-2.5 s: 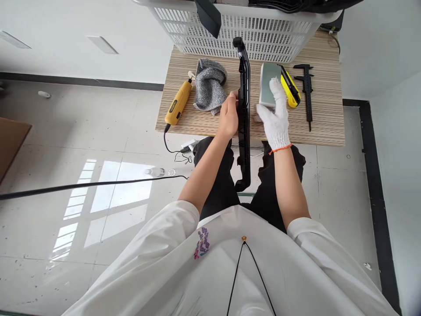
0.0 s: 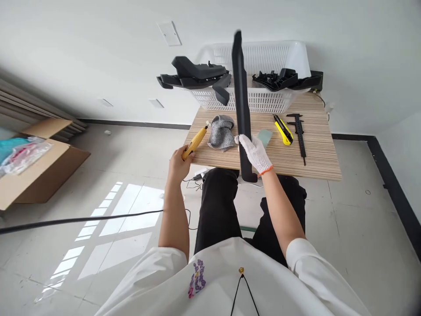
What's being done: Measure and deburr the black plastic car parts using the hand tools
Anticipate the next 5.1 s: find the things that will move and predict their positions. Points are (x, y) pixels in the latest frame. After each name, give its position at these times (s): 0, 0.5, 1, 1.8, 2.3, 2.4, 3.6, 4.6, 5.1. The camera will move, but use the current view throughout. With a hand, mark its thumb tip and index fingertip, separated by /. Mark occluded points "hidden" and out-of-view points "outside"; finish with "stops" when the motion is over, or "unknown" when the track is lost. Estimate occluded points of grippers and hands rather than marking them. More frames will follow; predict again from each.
yellow rotary tool: (195, 142) (204, 138) (198, 75) (203, 85) (207, 97) (209, 105) (224, 154) (231, 181) (235, 188)
left hand: (193, 153)/(189, 145) (191, 139)/(192, 138) (186, 70)/(186, 83) (194, 83)/(191, 89) (196, 98)/(195, 101) (198, 105)/(198, 108) (216, 155)/(215, 152) (225, 182)/(225, 178) (228, 188)/(229, 184)

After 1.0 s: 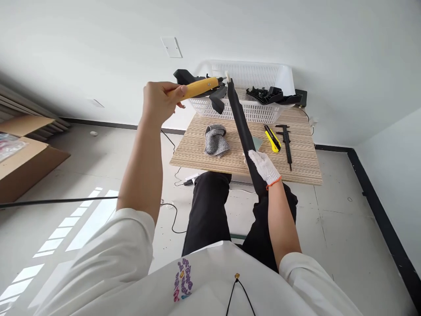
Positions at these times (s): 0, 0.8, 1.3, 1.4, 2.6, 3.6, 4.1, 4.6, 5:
yellow rotary tool: (197, 88) (202, 96) (204, 107) (206, 114) (217, 159) (223, 185) (227, 191) (227, 192) (222, 181)
left hand: (187, 83)/(185, 93) (193, 94)/(189, 99) (194, 107)/(193, 109) (196, 113)/(195, 116) (210, 159)/(209, 157) (217, 186)/(218, 183) (220, 192)/(221, 188) (220, 192)/(221, 189) (214, 182)/(215, 179)

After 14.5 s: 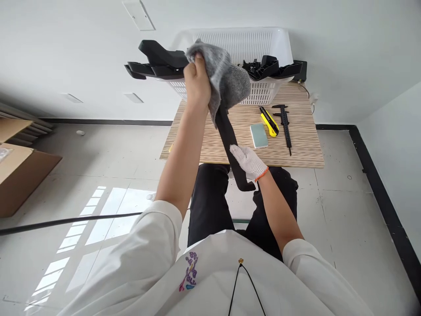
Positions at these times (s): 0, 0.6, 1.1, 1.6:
long black plastic trim piece: (223, 123) (230, 122) (241, 111) (241, 108)
grey cloth: (222, 77) (227, 99) (237, 121) (233, 146)
left hand: (198, 52)/(207, 69) (220, 85)/(216, 106) (241, 129)/(240, 136) (241, 166)/(241, 147)
right hand: (231, 144)/(227, 155) (233, 142)/(225, 147) (241, 136)/(234, 141) (243, 133)/(238, 143)

